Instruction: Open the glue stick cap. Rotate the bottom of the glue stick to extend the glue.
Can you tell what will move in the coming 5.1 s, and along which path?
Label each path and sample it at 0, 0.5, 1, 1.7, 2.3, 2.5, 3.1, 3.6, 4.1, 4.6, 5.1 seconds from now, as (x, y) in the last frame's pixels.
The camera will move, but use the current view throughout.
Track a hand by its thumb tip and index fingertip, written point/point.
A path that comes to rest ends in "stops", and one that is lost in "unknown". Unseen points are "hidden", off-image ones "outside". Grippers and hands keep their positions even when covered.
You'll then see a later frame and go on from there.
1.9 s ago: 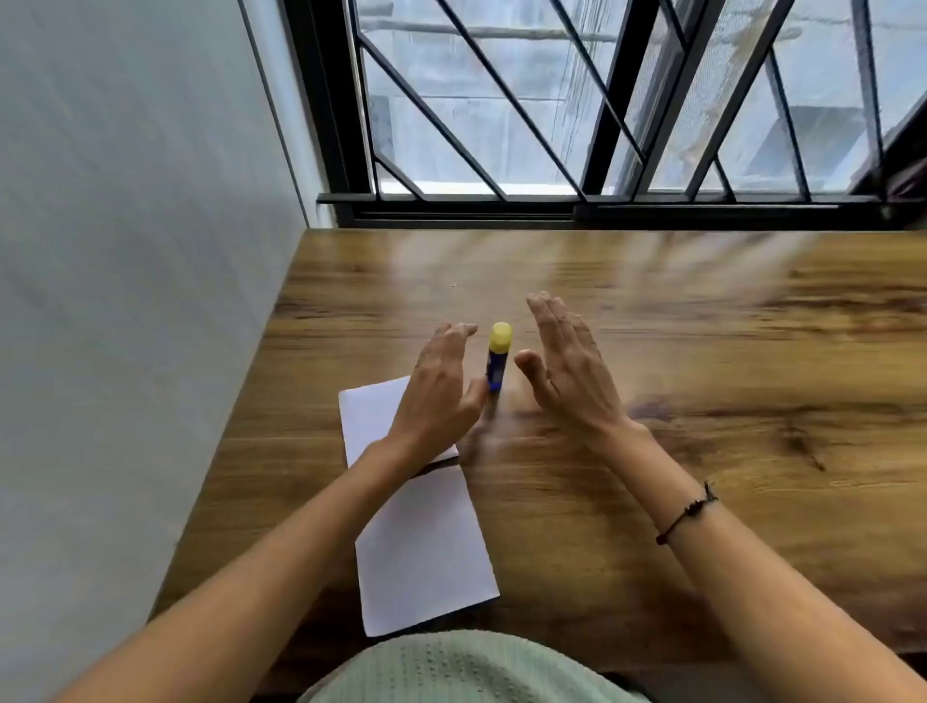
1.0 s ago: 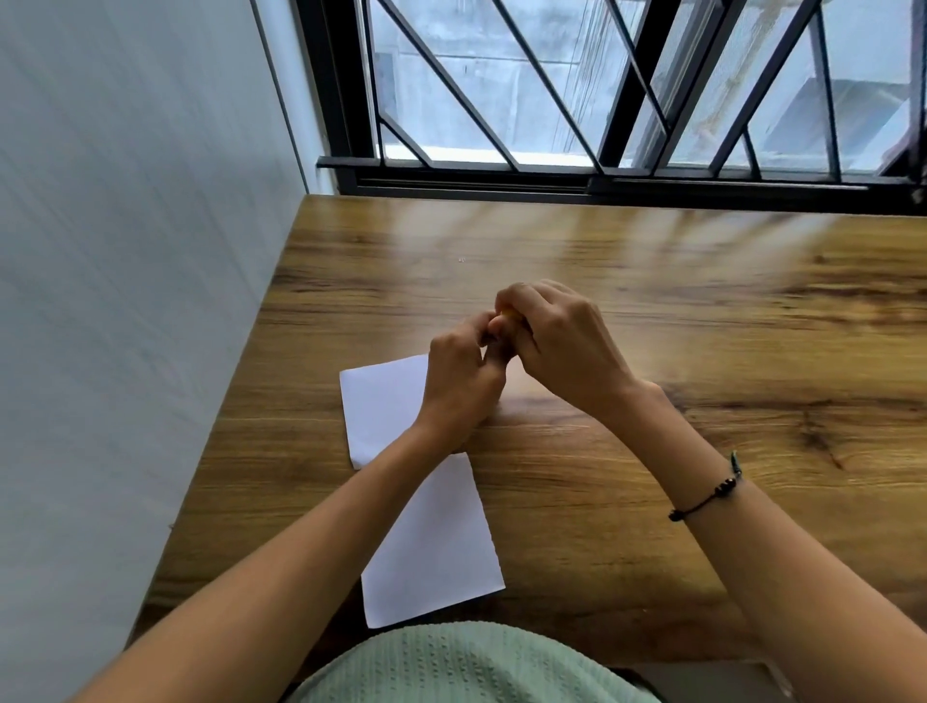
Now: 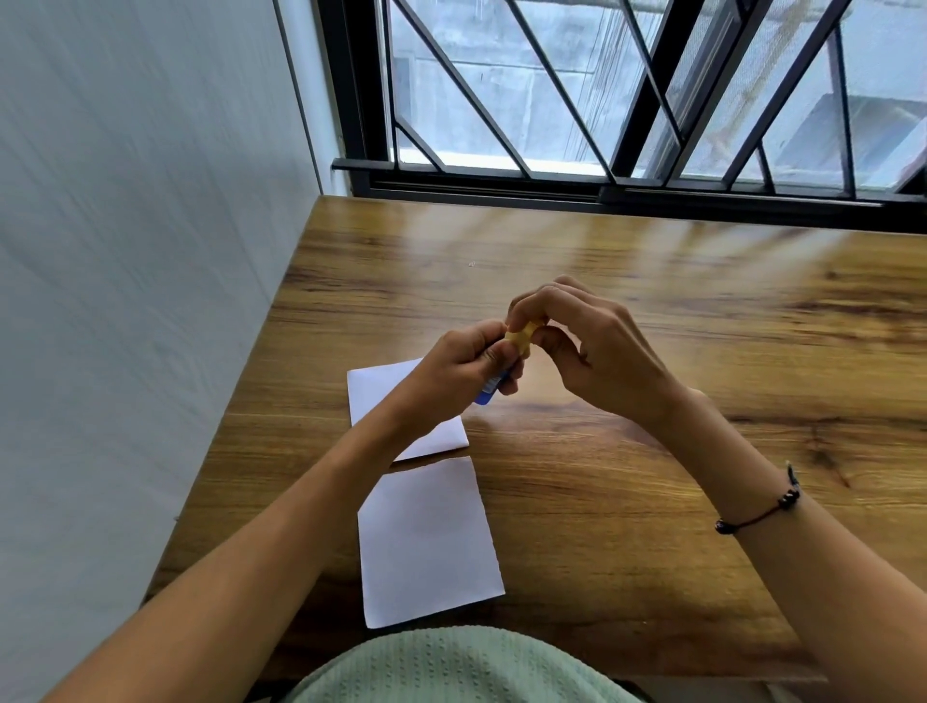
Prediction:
blue glue stick: (498, 373) (489, 381) (489, 375) (488, 336) (490, 335) (496, 337) (486, 333) stops
yellow glue cap: (521, 338) (580, 283) (545, 363) (547, 359) stops
left hand: (511, 344)/(529, 355) (505, 353)/(512, 373) (510, 350)/(525, 355) (481, 303)/(501, 306) (490, 304)/(502, 307) (497, 304)/(507, 306) (487, 303)/(497, 304) stops
right hand: (539, 324)/(516, 319) (579, 290)/(573, 267) (552, 363)/(536, 351) (472, 378)/(502, 351) (490, 366)/(496, 345) (493, 371)/(501, 351) (490, 362)/(486, 351) (483, 369)/(491, 350) (480, 369)/(491, 350) (475, 374)/(487, 353) (476, 369)/(484, 354)

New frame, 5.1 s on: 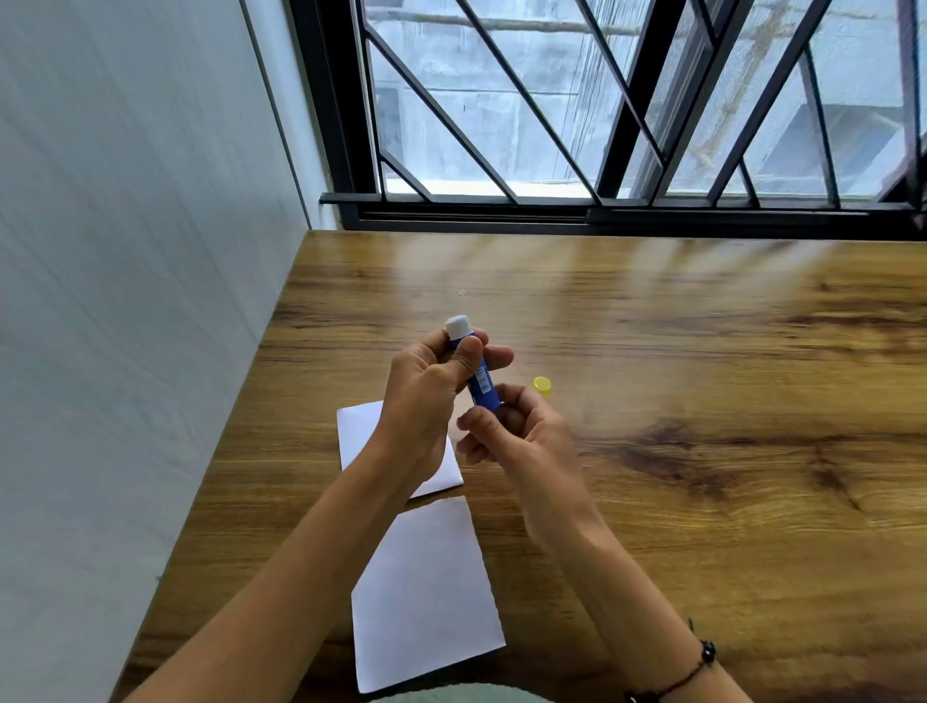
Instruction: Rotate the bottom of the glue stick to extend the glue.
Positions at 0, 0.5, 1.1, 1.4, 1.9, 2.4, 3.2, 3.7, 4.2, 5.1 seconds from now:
blue glue stick: (477, 370) (477, 371) (479, 372) (484, 370) (486, 370) (477, 370) (476, 385) (478, 396) (483, 398) (470, 388)
left hand: (474, 336)/(488, 335) (476, 340)/(490, 339) (479, 339)/(492, 340) (484, 338)/(497, 338) (487, 340)/(501, 340) (476, 339)/(491, 340) (477, 354)/(493, 352) (479, 366)/(494, 360) (486, 366)/(500, 363) (473, 360)/(488, 355)
right hand: (466, 407)/(473, 390) (472, 407)/(476, 387) (477, 407)/(468, 396) (497, 392)/(467, 425) (496, 397)/(473, 405) (484, 404)/(474, 389) (490, 405)/(453, 420) (491, 414)/(456, 412) (500, 410)/(456, 438) (477, 421)/(452, 417)

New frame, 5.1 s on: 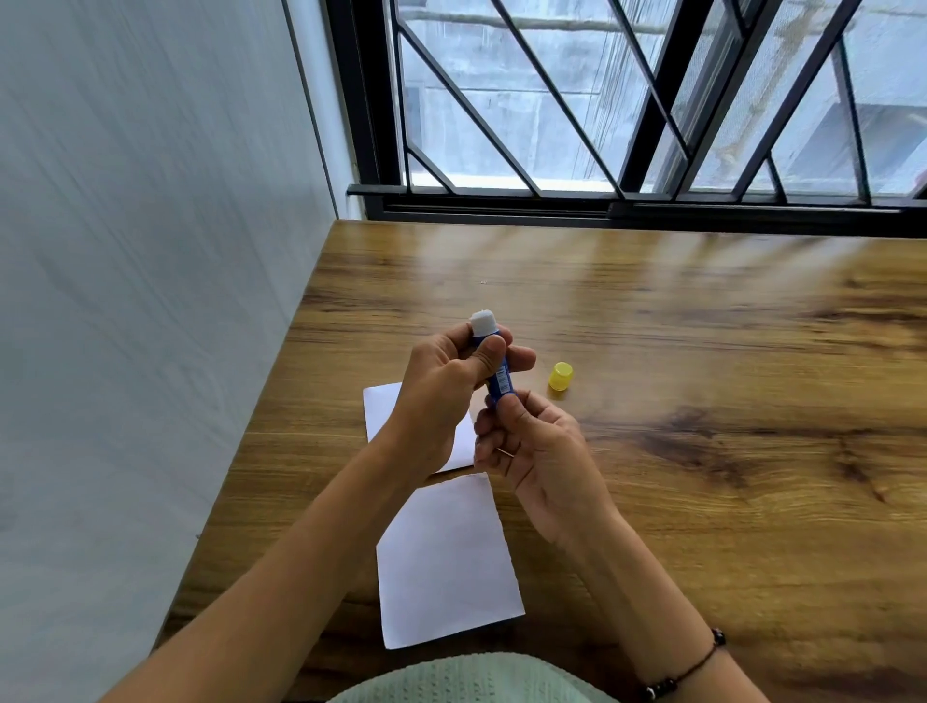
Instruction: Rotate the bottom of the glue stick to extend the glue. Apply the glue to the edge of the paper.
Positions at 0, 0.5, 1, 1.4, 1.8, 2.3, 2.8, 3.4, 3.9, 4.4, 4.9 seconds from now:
blue glue stick: (495, 365) (499, 368) (482, 341) (460, 334) (454, 337) (452, 343) (458, 361) (468, 400) (481, 412) (493, 403) (493, 390)
white paper square: (384, 410) (384, 410) (384, 410) (384, 410) (384, 410) (384, 410) (384, 410) (384, 410) (444, 421) (432, 431) (423, 424)
left hand: (499, 339)/(513, 334) (506, 351)/(521, 350) (439, 429)/(442, 386) (453, 439)/(447, 375) (453, 447)/(446, 375) (454, 447)/(446, 374) (455, 445)/(444, 375) (451, 438)/(443, 373) (450, 433)/(442, 371) (452, 411)/(428, 351) (422, 390)/(366, 353)
right hand: (502, 397)/(477, 394) (501, 387)/(492, 364) (485, 324)/(486, 334) (453, 340)/(462, 315) (447, 345)/(454, 320) (446, 353)/(451, 326) (450, 371)/(454, 343) (460, 408)/(459, 376) (474, 422)/(473, 389) (484, 413)/(487, 385) (483, 403)/(486, 377)

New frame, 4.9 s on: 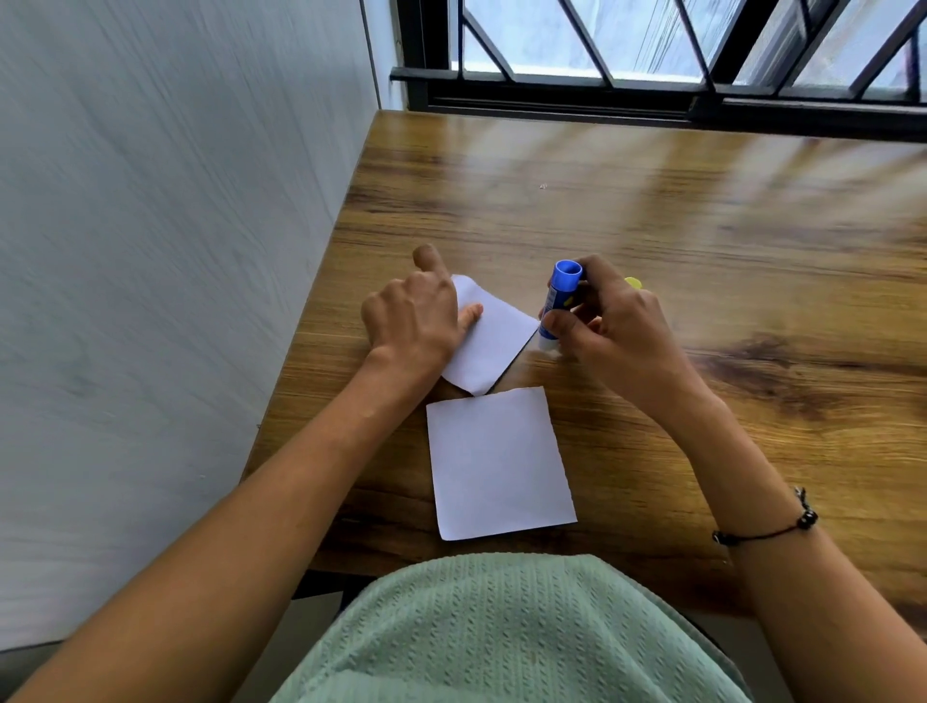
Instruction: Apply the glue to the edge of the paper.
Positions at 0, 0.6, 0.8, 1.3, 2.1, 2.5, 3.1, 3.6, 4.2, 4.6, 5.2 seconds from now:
blue glue stick: (558, 300) (574, 286) (595, 274) (581, 262) (532, 239) (530, 241) (545, 269) (563, 307) (577, 278) (552, 237) (522, 237)
white paper square: (475, 335) (525, 310) (545, 316) (517, 325) (519, 332) (518, 334) (521, 332) (522, 329) (514, 332) (519, 341) (517, 340)
left hand: (475, 299)/(418, 257) (500, 307)/(520, 271) (525, 312)/(549, 302) (496, 322)/(495, 319) (513, 335)/(518, 309) (513, 337)/(518, 308) (512, 330)/(518, 308) (512, 332)/(517, 307) (524, 302)/(496, 283) (530, 290)/(502, 280) (517, 322)/(504, 291)
right hand: (545, 313)/(551, 286) (558, 294)/(572, 268) (578, 281)/(595, 262) (561, 267)/(583, 243) (525, 247)/(536, 219) (524, 247)/(533, 220) (536, 279)/(548, 252) (553, 320)/(558, 288) (562, 286)/(577, 263) (539, 243)/(559, 220) (512, 244)/(525, 219)

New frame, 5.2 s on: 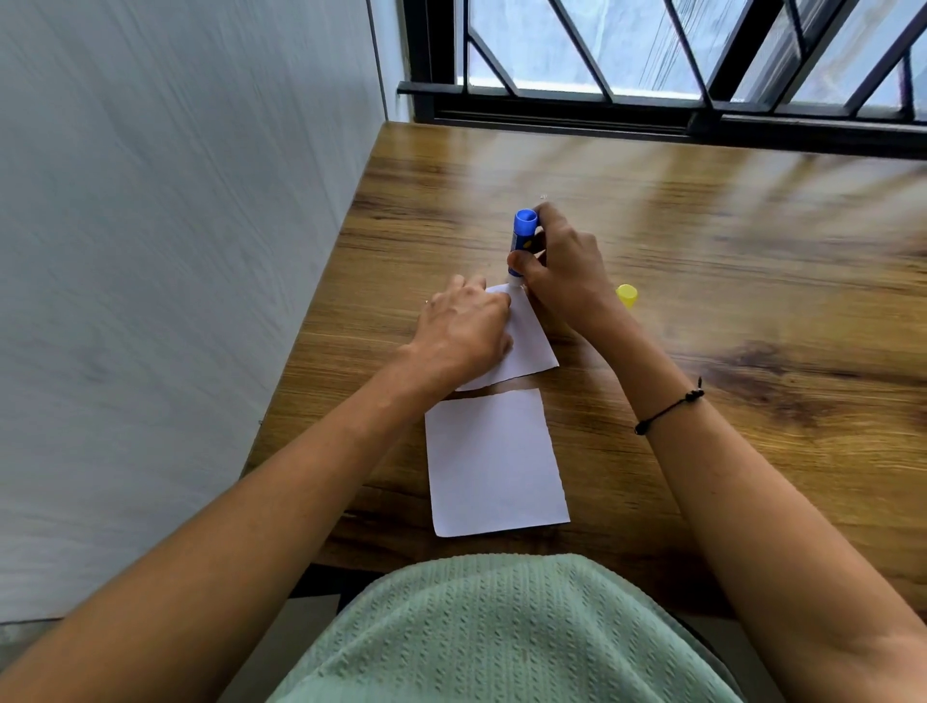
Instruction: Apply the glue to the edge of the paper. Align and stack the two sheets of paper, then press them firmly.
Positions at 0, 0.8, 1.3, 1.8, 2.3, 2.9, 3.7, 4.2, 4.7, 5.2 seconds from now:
blue glue stick: (521, 245) (540, 284) (561, 317) (581, 295) (564, 259) (542, 256) (538, 269) (553, 315) (621, 326) (634, 309)
left hand: (515, 327)/(503, 296) (515, 326)/(500, 300) (513, 323)/(498, 296) (508, 300)/(478, 309) (510, 312)/(506, 295) (515, 330)/(495, 303) stops
right hand: (512, 251)/(525, 227) (531, 295)/(538, 268) (550, 329)/(556, 297) (567, 300)/(580, 275) (550, 261)/(570, 239) (532, 260)/(549, 238) (531, 274)/(544, 249) (542, 324)/(554, 296) (595, 333)/(630, 303) (617, 318)/(646, 297)

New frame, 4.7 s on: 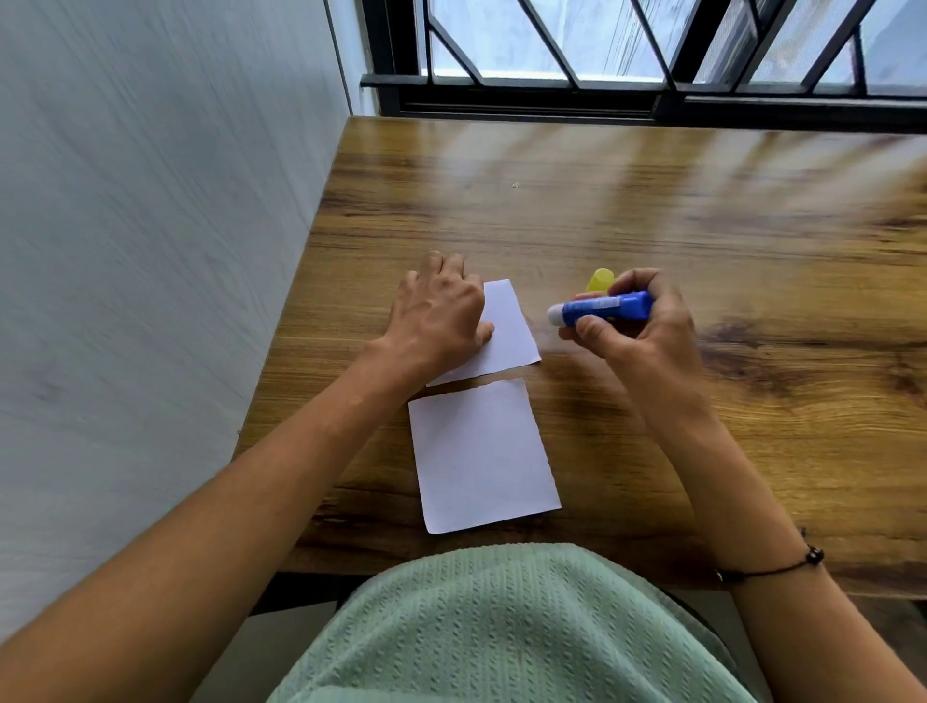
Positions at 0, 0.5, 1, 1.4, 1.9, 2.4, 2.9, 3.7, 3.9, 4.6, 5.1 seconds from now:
blue glue stick: (600, 309) (611, 292) (602, 303) stops
white paper square: (481, 455) (481, 455) (481, 455) (481, 455) (481, 456) (544, 437) (535, 392) (480, 365) (483, 371) (472, 367) (475, 372)
left hand: (495, 318)/(471, 293) (499, 319)/(475, 292) (498, 319)/(476, 293) (499, 317)/(478, 291) (498, 319)/(477, 292) (493, 336)/(476, 305) (474, 357)/(472, 337) (430, 331)/(432, 303) (435, 336)/(422, 287) (401, 356)/(409, 309) (406, 365)/(416, 321)
right hand: (575, 318)/(607, 286) (595, 302)/(622, 279) (581, 321)/(602, 298) (588, 323)/(619, 283) (493, 376)/(522, 359) (588, 354)/(595, 361) (597, 327)/(602, 326) (555, 321)/(540, 350) (532, 336)/(531, 359) (507, 328)/(514, 351) (508, 331)/(514, 352)

